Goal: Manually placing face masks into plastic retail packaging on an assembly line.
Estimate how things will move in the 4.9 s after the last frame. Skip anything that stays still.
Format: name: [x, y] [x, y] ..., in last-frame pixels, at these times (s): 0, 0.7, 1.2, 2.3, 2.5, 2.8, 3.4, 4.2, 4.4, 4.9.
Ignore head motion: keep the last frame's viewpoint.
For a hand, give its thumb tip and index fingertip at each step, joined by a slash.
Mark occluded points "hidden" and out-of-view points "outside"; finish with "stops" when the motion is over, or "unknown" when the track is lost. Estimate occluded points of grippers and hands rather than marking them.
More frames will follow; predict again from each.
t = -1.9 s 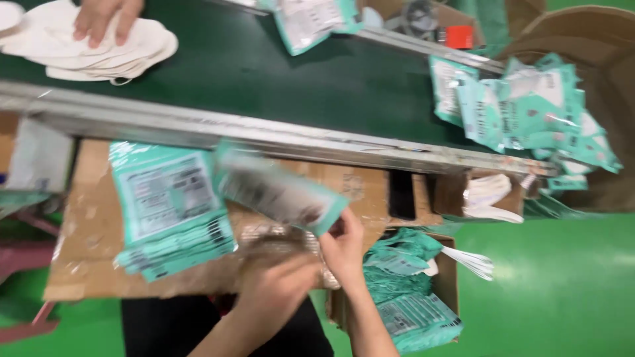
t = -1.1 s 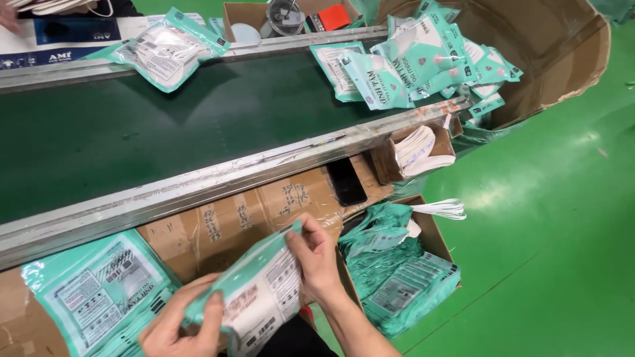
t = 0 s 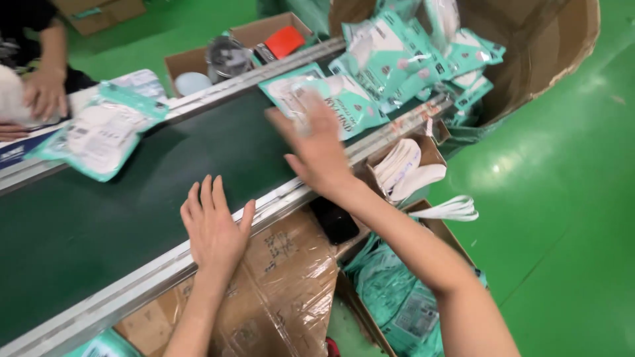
pile of filled teal pouches: [382, 69] [463, 45] [454, 91] stops
left hand: [247, 205]/[214, 179] [244, 191]/[225, 167] [228, 217]/[214, 192] outside/[177, 345] outside/[178, 329] outside/[210, 321] [230, 353]/[188, 328] outside outside outside
right hand: [294, 149]/[290, 107] [467, 82]/[481, 77] [280, 199]/[275, 191] [262, 316]/[246, 301] [244, 353]/[230, 295] outside/[240, 293] [258, 324]/[252, 304] [234, 313]/[228, 296] [183, 355]/[173, 343] outside

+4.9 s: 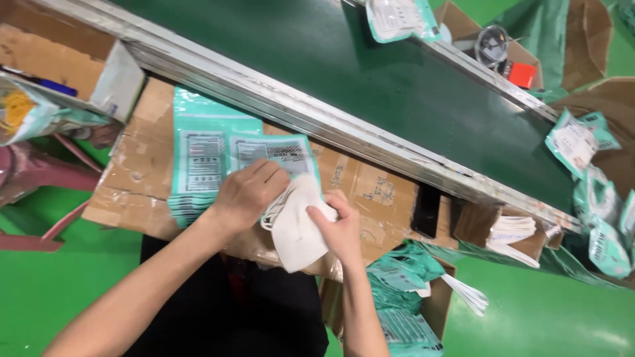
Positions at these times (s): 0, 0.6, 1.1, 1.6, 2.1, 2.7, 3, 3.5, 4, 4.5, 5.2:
stack of white face masks: [300, 222] [347, 225] [362, 187] hidden hidden hidden hidden hidden hidden hidden hidden
teal mask pouch: [273, 161] [316, 177] [320, 183] [322, 238] [316, 249] [319, 264] [414, 215] [575, 196] stops
stack of white face masks: hidden hidden hidden hidden [233, 19] [233, 19] [233, 19] [255, 33] [364, 215] [340, 220] [348, 218]
left hand: [283, 190]/[281, 187] [313, 217]/[310, 206] [321, 234]/[316, 208] [299, 230]/[311, 205] [264, 221]/[272, 215] [326, 242]/[329, 237] [308, 132]/[300, 93] [273, 58]/[285, 43] [339, 244]/[343, 168] [325, 239]/[327, 187] [314, 221]/[319, 191]
right hand: [311, 209]/[315, 201] [347, 210]/[363, 205] [343, 228]/[342, 218] [356, 259]/[365, 246] [402, 245]/[402, 245] [358, 252]/[360, 247] [416, 248]/[417, 246] [381, 217]/[389, 201] [347, 229]/[387, 192] [327, 231]/[376, 195] [353, 230]/[357, 217]

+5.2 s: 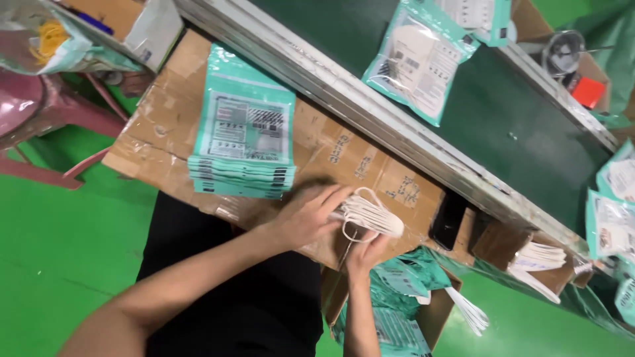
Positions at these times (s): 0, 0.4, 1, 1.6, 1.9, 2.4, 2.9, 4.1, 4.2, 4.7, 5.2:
stack of white face masks: [369, 215] [372, 197] [294, 202] [279, 213] [282, 214] [339, 220] [347, 212] hidden hidden hidden hidden
teal mask pouch: [246, 114] [246, 114] [241, 129] [238, 138] [243, 163] [326, 167] [336, 163] [380, 250] [353, 260] [362, 268] [361, 282]
left hand: [335, 214]/[344, 184] [243, 186]/[244, 173] [247, 188]/[251, 184] [251, 198]/[257, 186] [261, 200]/[263, 190] [333, 224]/[333, 221] [318, 212]/[318, 195] [371, 285]/[396, 253] [372, 286]/[387, 261] [333, 252]/[335, 244] [347, 269]/[347, 261]
right hand: [371, 227]/[377, 215] [383, 211]/[389, 199] [323, 196]/[319, 177] [306, 205]/[299, 187] [301, 203]/[312, 185] [350, 209]/[361, 205] [359, 218]/[384, 208] [377, 259]/[397, 247] [371, 272]/[388, 258] [413, 250]/[412, 245] [394, 256]/[390, 256]

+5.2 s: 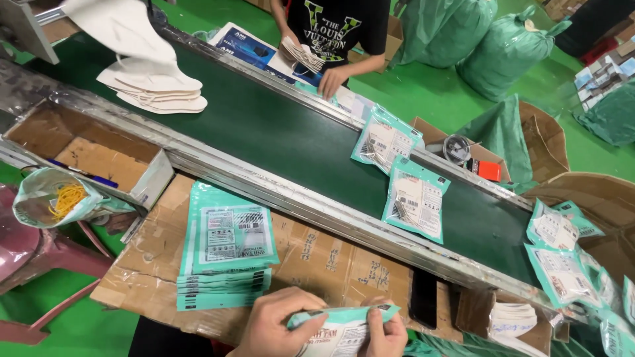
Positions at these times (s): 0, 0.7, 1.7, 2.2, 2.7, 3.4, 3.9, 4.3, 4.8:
teal mask pouch: [337, 332] [463, 265] hidden hidden [523, 219] stops
stack of empty teal pouches: [228, 246] [228, 246] [214, 222] [222, 239] stops
stack of white face masks: [154, 87] [154, 87] [154, 87] [154, 87] [320, 218] [319, 285] [316, 295] [327, 273] [267, 268]
left hand: [321, 318]/[319, 311] [251, 285]/[243, 254] [171, 227]/[172, 222] [225, 171]/[217, 116] [322, 234]/[335, 216] [330, 301]/[322, 245] [323, 308]/[316, 255] [273, 259]/[279, 252] [240, 250]/[240, 247]
right hand: [369, 312]/[366, 313] [452, 288]/[443, 276] [244, 248]/[252, 232] [293, 263]/[284, 252] [342, 259]/[370, 236] [328, 292]/[366, 252] [327, 307]/[354, 273] [356, 284]/[359, 277] [302, 255]/[305, 241]

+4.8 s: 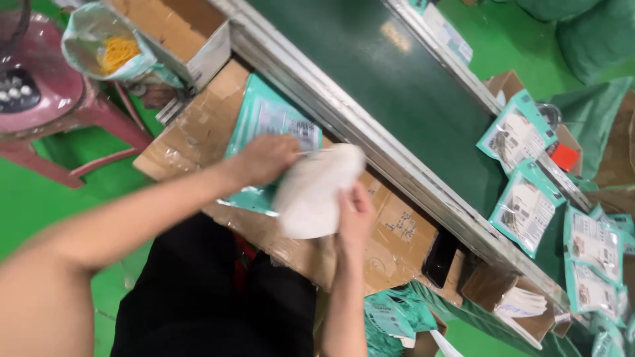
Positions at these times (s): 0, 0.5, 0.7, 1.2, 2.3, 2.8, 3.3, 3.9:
stack of white face masks: [317, 190] [329, 211] [356, 215] [352, 198] hidden hidden hidden hidden
teal mask pouch: [280, 127] [339, 172] [355, 158] [318, 144] [379, 268] [356, 268] hidden hidden
stack of white face masks: hidden hidden hidden outside outside outside [303, 6] [411, 236]
left hand: [288, 164]/[289, 162] [330, 192]/[332, 188] [346, 219]/[348, 211] [327, 201]/[324, 186] unknown
right hand: [346, 191]/[353, 179] [337, 209]/[347, 207] [362, 213]/[369, 210] [347, 227]/[344, 217] [397, 261]/[399, 259] [381, 266]/[382, 265] [512, 278]/[508, 259] [382, 240]/[396, 224]

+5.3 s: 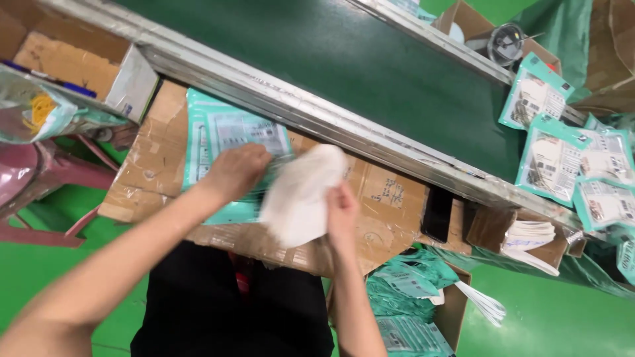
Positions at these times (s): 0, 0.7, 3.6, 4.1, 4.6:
stack of white face masks: [303, 195] [340, 221] hidden hidden hidden
teal mask pouch: [248, 144] [338, 159] [372, 266] [369, 295] [373, 263]
left hand: [259, 168]/[262, 165] [325, 214]/[326, 202] unknown
right hand: [332, 189]/[332, 178] [353, 212]/[359, 206] [353, 264]/[351, 264] [348, 291]/[350, 286] [399, 286]/[405, 262]

